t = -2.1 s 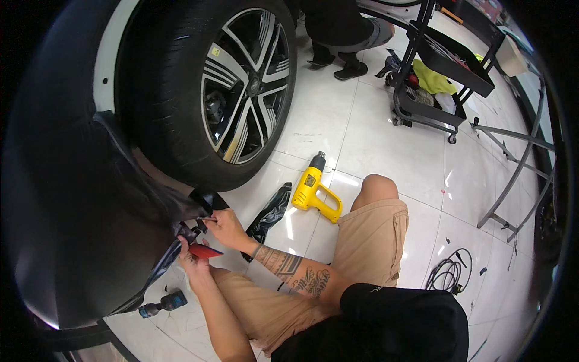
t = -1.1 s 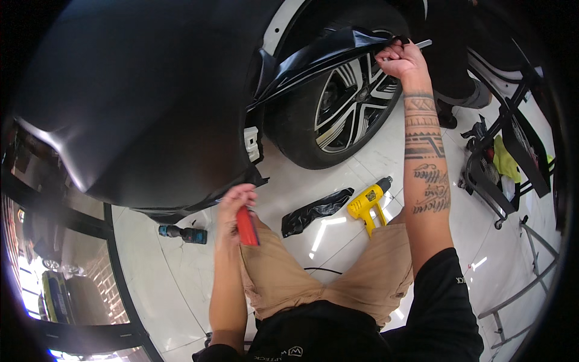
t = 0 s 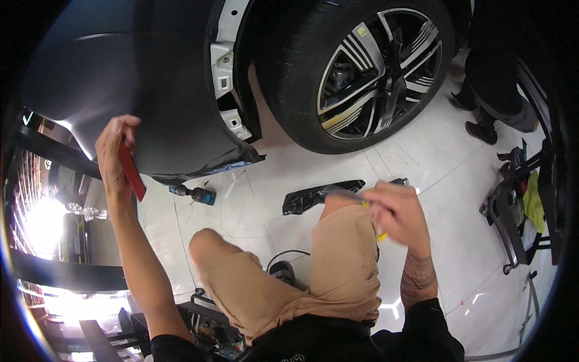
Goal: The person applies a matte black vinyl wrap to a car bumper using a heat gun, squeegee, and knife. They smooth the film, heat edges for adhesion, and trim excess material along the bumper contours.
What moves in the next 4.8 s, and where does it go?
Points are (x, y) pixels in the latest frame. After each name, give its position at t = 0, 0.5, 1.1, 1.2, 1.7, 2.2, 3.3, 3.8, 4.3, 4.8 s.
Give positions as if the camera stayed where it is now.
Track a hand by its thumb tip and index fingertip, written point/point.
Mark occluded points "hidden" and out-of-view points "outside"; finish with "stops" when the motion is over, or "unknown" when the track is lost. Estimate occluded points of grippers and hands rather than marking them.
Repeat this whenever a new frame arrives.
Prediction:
red squeegee with blue edge: (131, 170) (214, 218) (222, 90) (240, 111) (274, 168) (288, 177) (293, 180) (297, 179) (297, 181) (288, 163)
silver utility knife: (351, 195) (415, 321) stops
left hand: (122, 123)/(137, 124) (218, 173)/(222, 182) (191, 157)/(189, 149) (183, 143)/(180, 134) (202, 70)/(175, 58) (211, 114)/(191, 113) (217, 101)/(194, 98) (218, 117)/(192, 119) (202, 76)/(182, 76) (203, 114)/(195, 101)
right hand: (379, 214)/(364, 196) (340, 243)/(343, 184) (216, 104)/(223, 96) (232, 121)/(239, 112) (272, 171)/(276, 155) (286, 179)/(289, 167) (289, 182)/(294, 168) (294, 180)/(298, 167) (296, 181)/(298, 168) (281, 169)/(278, 155)

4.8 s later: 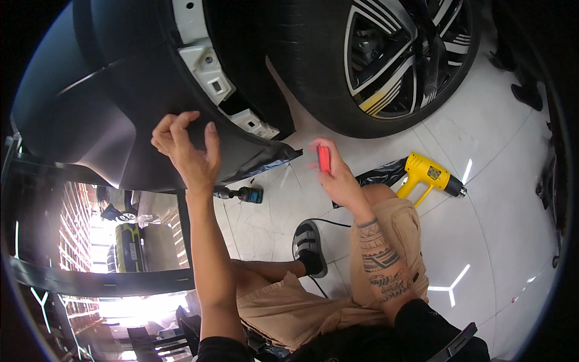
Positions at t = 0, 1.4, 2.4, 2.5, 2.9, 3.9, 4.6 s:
red squeegee with blue edge: (324, 159) (222, 112) (298, 175) (250, 133) (205, 117) (218, 115) (244, 125)
left hand: (210, 125)/(195, 114) (219, 159)/(211, 141) (217, 159)/(212, 142) (221, 156)/(214, 132) (229, 152)/(217, 119) (243, 160)/(230, 126) (231, 162)/(235, 136)
right hand: (316, 168)/(311, 152) (221, 98)/(226, 94) (303, 160)/(293, 149) (242, 135)/(249, 126) (206, 109)/(223, 114) (220, 122)/(230, 117) (243, 120)/(249, 120)

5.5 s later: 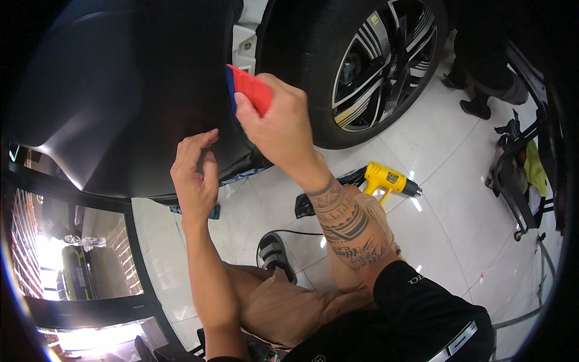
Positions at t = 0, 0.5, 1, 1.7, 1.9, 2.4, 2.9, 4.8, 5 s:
red squeegee with blue edge: (248, 91) (353, 239) (330, 263) stops
yellow heat gun: (386, 180) (386, 180) (384, 182) (386, 186) (385, 185) (386, 186) (387, 188) (395, 155) (400, 151)
left hand: (208, 158)/(215, 135) (222, 85)/(199, 82) (215, 101)/(234, 86) (211, 95)/(231, 83) (219, 91)/(236, 81) (212, 87)/(232, 69) (211, 84)/(226, 79) (181, 87)/(177, 69) (192, 97)/(169, 78)
right hand: (240, 97)/(249, 95) (341, 231)/(346, 210) (357, 195)/(367, 196) (364, 204)/(378, 197) (363, 204)/(377, 197) (365, 206)/(379, 198) (366, 208)/(378, 201) (394, 217)/(370, 188) (397, 214)/(369, 189)

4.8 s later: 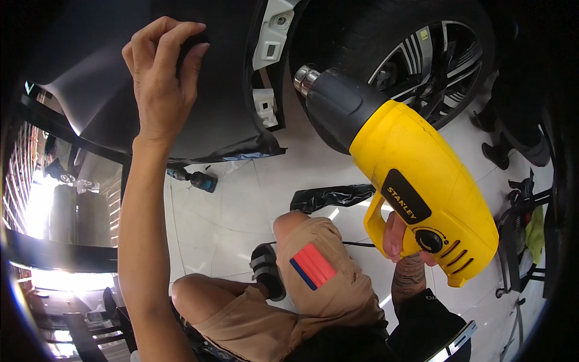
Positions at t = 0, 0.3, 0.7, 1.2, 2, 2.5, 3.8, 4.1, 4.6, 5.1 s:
yellow heat gun: (412, 176) (418, 174) (413, 162) (413, 213) (409, 224) (406, 229) (388, 221) (381, 219) stops
left hand: (201, 44)/(200, 23) (211, 56)/(190, 31) (234, 45)/(188, 15) (253, 61)/(202, 33) (261, 53)/(200, 8) (253, 76)/(205, 34) outside (251, 32)/outside (247, 110)/(219, 94) (259, 147)/(219, 139)
right hand: (391, 242)/(375, 202) (395, 239)/(374, 203) (407, 242)/(379, 210) (420, 257)/(405, 234) (411, 252)/(402, 236) (405, 251)/(400, 240) (384, 244)/(390, 228) (372, 244)/(383, 228) stops

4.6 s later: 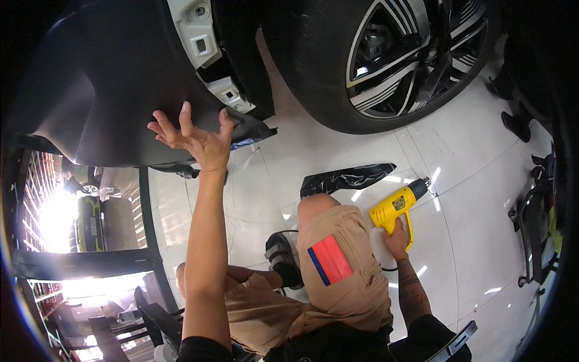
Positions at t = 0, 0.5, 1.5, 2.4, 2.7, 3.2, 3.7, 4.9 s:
red squeegee with blue edge: (329, 260) (329, 260) (329, 260) (329, 260) (329, 260) (329, 260) (329, 260) (262, 230)
yellow heat gun: (394, 207) (395, 206) (419, 207) (421, 210) (384, 219) (370, 217) (396, 202) (399, 206)
left hand: (225, 109)/(186, 101) (248, 144)/(204, 142) (254, 132)/(259, 119) (257, 136)/(261, 120) (258, 153)/(263, 137) (233, 160)/(227, 161) (245, 160)/(248, 160) (271, 231)/(267, 220)
right hand: (385, 233)/(397, 215) (385, 231)/(397, 215) (403, 239)/(406, 224) (394, 248)/(396, 227) (383, 243)/(385, 222) (382, 241)/(382, 220) (383, 241)/(382, 222) (379, 222)/(390, 199)

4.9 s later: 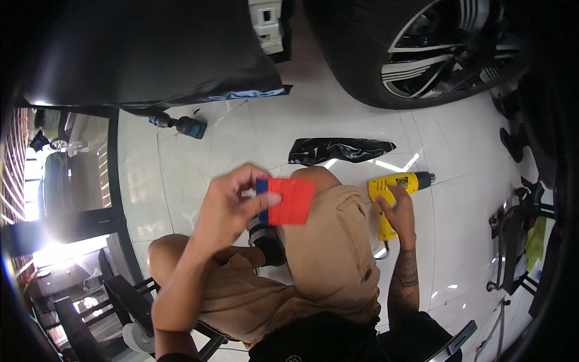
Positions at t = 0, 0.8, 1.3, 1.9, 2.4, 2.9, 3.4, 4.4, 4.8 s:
red squeegee with blue edge: (285, 201) (271, 68) (267, 55) (293, 101) (277, 74) (273, 85) (218, 144) (285, 179) (272, 158)
left hand: (276, 199)/(272, 184) (230, 163)/(225, 140) (211, 160)/(208, 134) (197, 159)/(194, 133) (200, 176)/(198, 154) (210, 145)/(209, 138) (181, 103)/(192, 79) (188, 91)/(194, 73) (190, 100)/(203, 70)
right hand: (377, 201)/(392, 179) (267, 75)/(272, 71) (262, 64)/(268, 55) (284, 101)/(290, 93) (275, 80)/(279, 75) (274, 89)/(275, 79) (241, 142)/(233, 135) (286, 181)/(286, 175) (282, 159)/(277, 149)

